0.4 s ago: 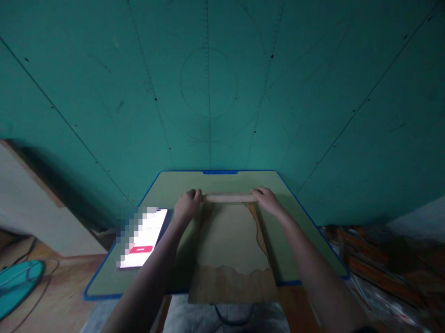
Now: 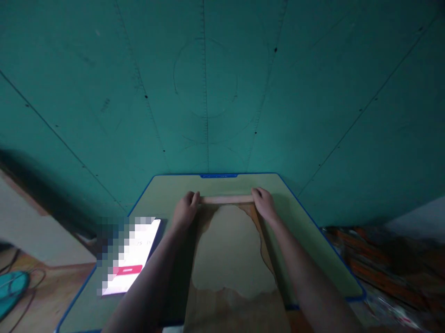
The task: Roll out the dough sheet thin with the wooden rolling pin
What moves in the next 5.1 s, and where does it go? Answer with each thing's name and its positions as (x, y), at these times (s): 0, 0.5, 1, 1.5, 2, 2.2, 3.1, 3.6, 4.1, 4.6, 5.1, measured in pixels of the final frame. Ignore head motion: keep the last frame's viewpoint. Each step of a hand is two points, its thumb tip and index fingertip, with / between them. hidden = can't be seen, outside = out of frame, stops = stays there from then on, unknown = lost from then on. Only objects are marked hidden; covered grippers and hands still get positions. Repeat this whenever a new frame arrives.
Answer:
wooden rolling pin: (227, 200) (228, 203) (228, 202) (227, 202) (228, 199) (228, 198) (223, 196) (212, 201) (213, 201) (221, 199) (227, 201)
left hand: (197, 194)/(199, 202) (200, 198)/(198, 202) (200, 197)/(196, 203) (198, 195)/(196, 206) (197, 192)/(197, 205) (197, 192)/(197, 204) (205, 189)/(199, 200) (219, 199)/(214, 208) (217, 195)/(214, 209) (200, 188)/(200, 202) (196, 194)/(199, 202)
right hand: (252, 190)/(250, 198) (255, 196)/(251, 199) (254, 195)/(251, 198) (254, 194)/(250, 197) (257, 188)/(255, 195) (256, 189)/(254, 195) (251, 189)/(251, 199) (244, 193)/(245, 204) (243, 194)/(245, 205) (249, 191)/(252, 202) (252, 193)/(256, 202)

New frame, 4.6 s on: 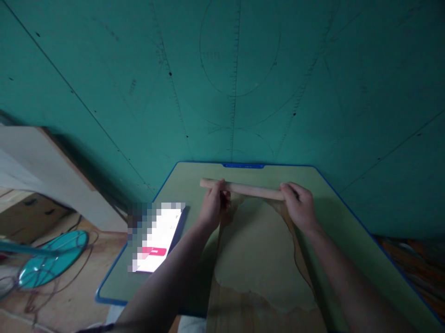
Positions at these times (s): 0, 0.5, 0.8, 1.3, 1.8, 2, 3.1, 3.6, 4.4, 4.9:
wooden rolling pin: (247, 191) (253, 194) (254, 197) (255, 200) stops
left hand: (225, 177)/(223, 192) (218, 183)/(221, 192) (218, 188)/(221, 196) (223, 190)/(221, 198) (224, 190)/(222, 197) (224, 191)/(223, 197) (222, 192)/(222, 192) (222, 193)/(223, 191) (223, 193)/(224, 193) (222, 194)/(221, 201)
right hand: (282, 185)/(284, 198) (284, 187)/(288, 197) (283, 191)/(286, 199) (283, 195)/(282, 198) (282, 193)/(278, 195) (283, 194)/(279, 196) (285, 194)/(279, 196) (287, 193)/(277, 196) (285, 194)/(278, 201) (284, 197)/(290, 214)

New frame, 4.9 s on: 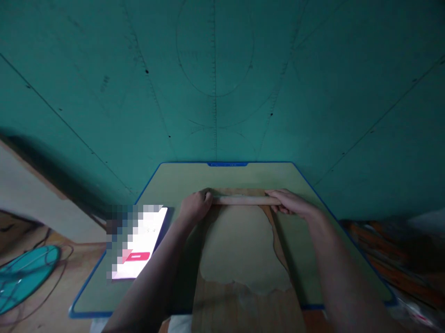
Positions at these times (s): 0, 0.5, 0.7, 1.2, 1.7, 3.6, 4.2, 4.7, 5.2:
wooden rolling pin: (241, 200) (241, 202) (242, 203) (239, 202) (238, 201) (235, 219) (237, 229) (238, 231) (239, 227)
left hand: (208, 193)/(207, 200) (207, 193)/(206, 200) (206, 194)/(206, 201) (207, 193)/(206, 200) (205, 198)/(205, 200) (197, 223)/(197, 222) (194, 232)/(193, 234) (194, 236)/(196, 232) (195, 232)/(197, 227)
right hand: (266, 192)/(271, 208) (263, 193)/(262, 204) (263, 195)/(262, 205) (261, 193)/(258, 201) (266, 192)/(260, 190) (274, 214)/(269, 208) (276, 222)/(274, 221) (281, 226)/(278, 225) (282, 225)/(277, 221)

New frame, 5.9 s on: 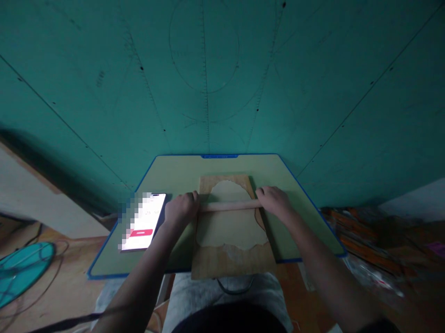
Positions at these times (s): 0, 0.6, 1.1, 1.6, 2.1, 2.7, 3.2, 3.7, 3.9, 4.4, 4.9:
wooden rolling pin: (227, 205) (230, 202) (229, 191) (230, 185) (231, 187) (230, 210) (229, 223) (227, 219) stops
left hand: (191, 201)/(193, 201) (218, 185)/(216, 188) (220, 169)/(216, 170) (219, 160)/(215, 162) (221, 164)/(217, 165) (230, 208)/(226, 196) (225, 246)/(226, 221) (218, 236)/(218, 211) (223, 241)/(219, 210) (220, 237)/(220, 212) (223, 241)/(219, 213)
right hand: (261, 194)/(258, 196) (241, 188)/(240, 189) (237, 171)/(237, 170) (236, 160)/(236, 161) (235, 162)/(235, 163) (239, 201)/(237, 192) (245, 237)/(239, 216) (239, 240)/(238, 213) (237, 242)/(237, 212) (235, 240)/(238, 212) (238, 233)/(237, 212)

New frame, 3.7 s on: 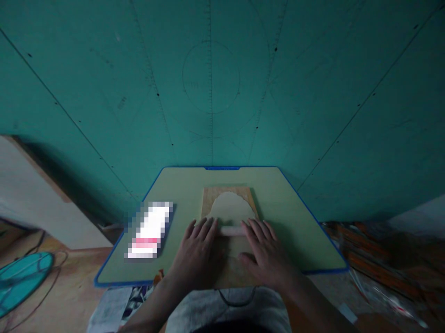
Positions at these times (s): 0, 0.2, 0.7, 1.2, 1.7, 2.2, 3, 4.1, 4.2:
wooden rolling pin: (229, 230) (229, 230) (230, 229) (230, 229) (230, 230) (231, 229) (228, 211) (229, 221) (230, 230)
left hand: (220, 247)/(220, 222) (225, 252)/(221, 221) (222, 248)/(222, 222) (225, 252)/(221, 223) (226, 252)/(221, 224) (227, 252)/(221, 225) (221, 202)/(215, 196) (224, 227)/(217, 208) (227, 251)/(220, 223)
right hand: (241, 252)/(240, 224) (238, 254)/(239, 223) (237, 252)/(239, 223) (240, 244)/(239, 223) (241, 246)/(239, 223) (243, 244)/(239, 223) (228, 199)/(233, 185) (234, 224)/(237, 208) (240, 239)/(239, 219)

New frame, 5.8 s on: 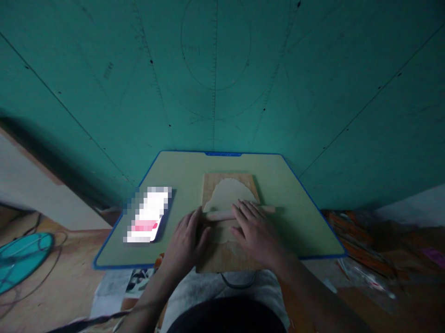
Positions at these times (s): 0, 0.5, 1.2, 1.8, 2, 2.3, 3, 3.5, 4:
wooden rolling pin: (238, 214) (233, 195) (232, 197) (233, 212) (232, 205) (234, 206) (228, 198) (230, 203) (229, 192)
left hand: (206, 228)/(202, 207) (206, 230)/(199, 207) (201, 228)/(193, 206) (200, 227)/(194, 209) (200, 227)/(194, 207) (201, 225)/(197, 203) (218, 189)/(218, 184) (222, 200)/(218, 192) (216, 181)/(213, 178)
right hand: (233, 224)/(229, 207) (221, 191)/(221, 182) (220, 200)/(220, 185) (224, 226)/(222, 205) (221, 214)/(221, 196) (220, 215)/(221, 197) (231, 195)/(235, 183) (244, 201)/(243, 190) (242, 181)/(239, 178)

